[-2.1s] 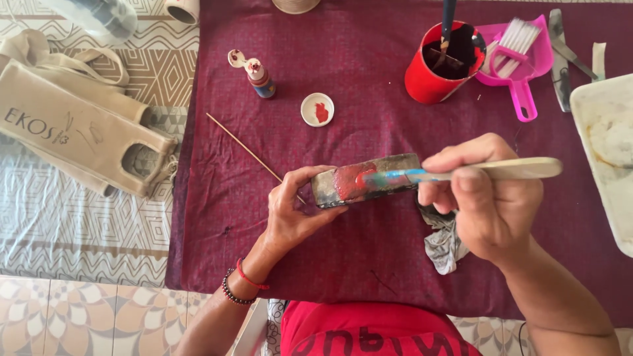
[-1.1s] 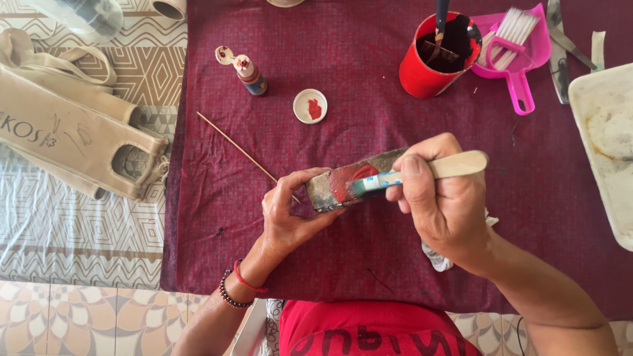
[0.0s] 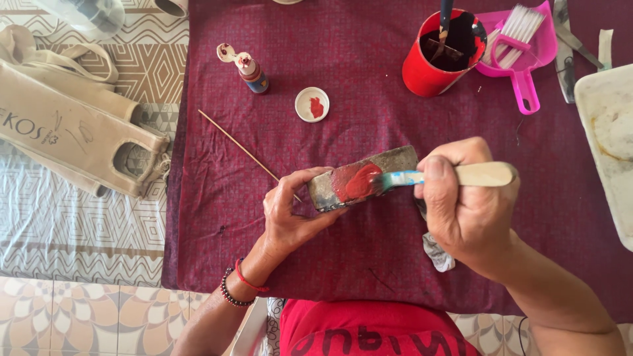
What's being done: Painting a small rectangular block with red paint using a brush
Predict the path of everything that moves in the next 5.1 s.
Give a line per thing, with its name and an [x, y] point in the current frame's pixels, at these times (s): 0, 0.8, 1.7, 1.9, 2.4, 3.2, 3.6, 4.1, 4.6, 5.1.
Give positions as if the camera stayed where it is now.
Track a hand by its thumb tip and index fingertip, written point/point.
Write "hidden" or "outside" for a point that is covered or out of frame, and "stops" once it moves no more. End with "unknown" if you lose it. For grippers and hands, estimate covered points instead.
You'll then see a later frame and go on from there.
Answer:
paintbrush with pale wooden handle: [439, 177] [445, 183] [429, 163] [446, 144] [442, 136] [460, 119] [471, 155] [442, 174] [481, 188] [486, 183]
right hand: [436, 161]/[427, 166] [438, 171]/[430, 173] [423, 150]/[416, 157] [444, 123]/[432, 143] [441, 115]/[429, 134] [458, 94]/[449, 119] [492, 153]/[457, 153] [467, 163]/[434, 169] [508, 197]/[474, 181] [511, 181]/[478, 179]

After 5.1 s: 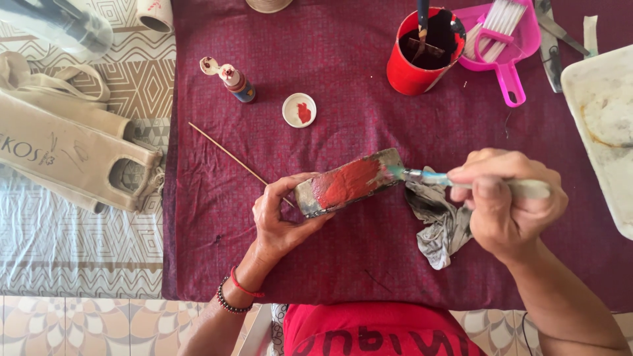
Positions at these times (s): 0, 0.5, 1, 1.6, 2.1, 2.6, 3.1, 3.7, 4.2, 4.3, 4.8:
paintbrush with pale wooden handle: [463, 181] [472, 163] [433, 162] [481, 151] [453, 131] [359, 199] [356, 229] [352, 232] [367, 218] [351, 204] [430, 148]
right hand: [484, 178]/[457, 177] [490, 157]/[469, 136] [448, 145]/[423, 159] [498, 129]/[475, 147] [462, 104]/[447, 129] [343, 191]/[353, 198] [343, 229]/[345, 229] [339, 233]/[359, 239] [356, 210]/[361, 214] [336, 198]/[339, 204] [425, 121]/[416, 143]

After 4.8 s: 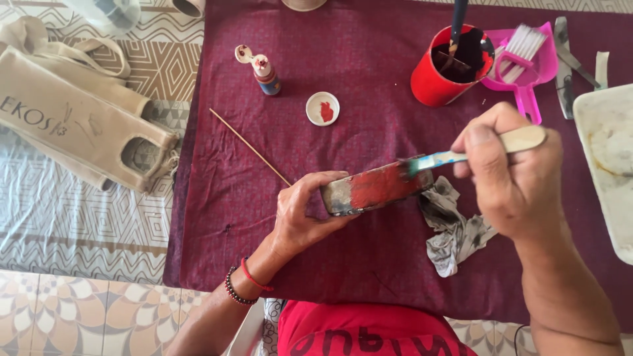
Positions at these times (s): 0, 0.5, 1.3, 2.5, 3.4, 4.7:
paintbrush with pale wooden handle: [473, 151] [457, 148] [479, 177] [497, 179] [496, 188] [485, 182]
left hand: [355, 214]/[337, 178] [354, 212]/[331, 181] [351, 211]/[327, 183] stops
right hand: [474, 125]/[457, 147] [461, 127]/[444, 149] [492, 162]/[472, 174] [513, 156]/[493, 177] [509, 178]/[492, 185] [488, 199]/[471, 180]

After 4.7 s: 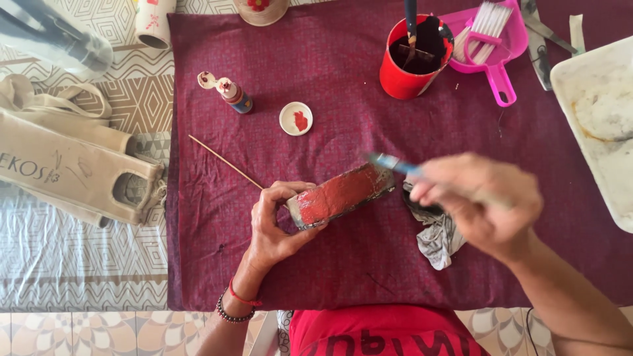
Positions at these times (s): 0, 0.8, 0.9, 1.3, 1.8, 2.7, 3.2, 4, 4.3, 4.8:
gray block partly painted red: [341, 195] [342, 194] [342, 194] [343, 193] [348, 192] [349, 190] [341, 192] [336, 183] [331, 182] [328, 183]
paintbrush with pale wooden handle: [437, 180] [447, 201] [442, 191] [443, 221] [454, 223] [452, 210] [434, 149] [415, 137] [407, 135] [405, 138]
left hand: [326, 223]/[297, 200] [325, 222]/[298, 199] [325, 222]/[299, 199] [327, 223]/[299, 198] [334, 224]/[309, 199] [336, 223]/[305, 199] [329, 228]/[296, 200] [317, 214]/[292, 178] [296, 222]/[275, 159] [259, 109]/[230, 84]
right hand: [440, 198]/[426, 179] [437, 196]/[433, 199] [434, 188]/[430, 186] [440, 218]/[440, 212] [452, 223]/[454, 214] [448, 207]/[447, 207] [389, 199]/[404, 157] [363, 194]/[398, 157] [360, 191]/[392, 155] [361, 192]/[388, 163]

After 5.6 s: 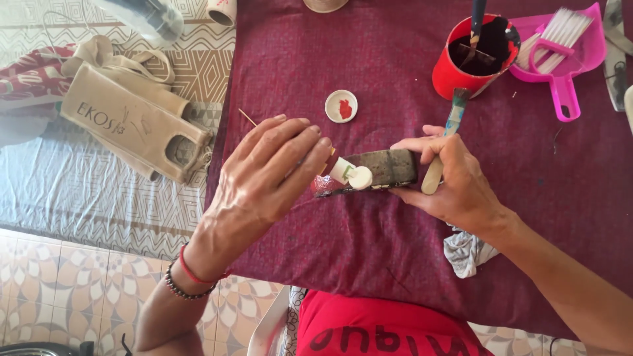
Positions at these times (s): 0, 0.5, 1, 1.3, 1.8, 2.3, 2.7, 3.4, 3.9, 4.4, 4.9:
paintbrush with pale wooden handle: [446, 141] [448, 141] [448, 141] [448, 139] [449, 138] [447, 136] [535, 169] [454, 147] [456, 128] [449, 129] [451, 125]
small flip-top bottle of red paint: [329, 163] [352, 161] [351, 155] [323, 124] [294, 93] stops
left hand: [324, 152]/[328, 142] [358, 165]/[353, 139] [348, 154]/[350, 134] [322, 131]/[322, 111] [310, 103]/[280, 79] [350, 209]/[296, 146] [347, 195]/[288, 142] [353, 195]/[295, 146] [350, 196]/[292, 149] [353, 201]/[289, 147] [352, 200]/[290, 147]
right hand: [392, 191]/[430, 162] [392, 188]/[429, 161] [394, 189]/[427, 160] [393, 187]/[427, 160] [394, 189]/[434, 160] [396, 191]/[430, 158] [521, 190]/[499, 128] [438, 155]/[437, 137] [467, 106]/[445, 129] [457, 109]/[430, 128] [451, 110]/[431, 124]

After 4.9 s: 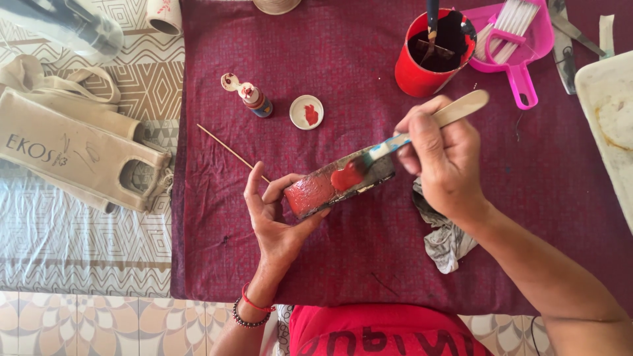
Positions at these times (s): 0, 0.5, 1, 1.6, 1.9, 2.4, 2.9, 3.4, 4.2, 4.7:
paintbrush with pale wooden handle: [420, 130] [413, 136] [405, 135] [396, 134] [419, 116] [398, 181] [409, 205] [388, 216] [415, 186] [429, 175]
right hand: [419, 115]/[400, 129] [408, 124]/[393, 139] [394, 122]/[384, 134] [385, 121]/[377, 136] [413, 102]/[402, 117] [386, 175]/[384, 178] [396, 203]/[385, 194] [378, 222]/[366, 213] [408, 178]/[396, 184] [425, 161]/[415, 171]

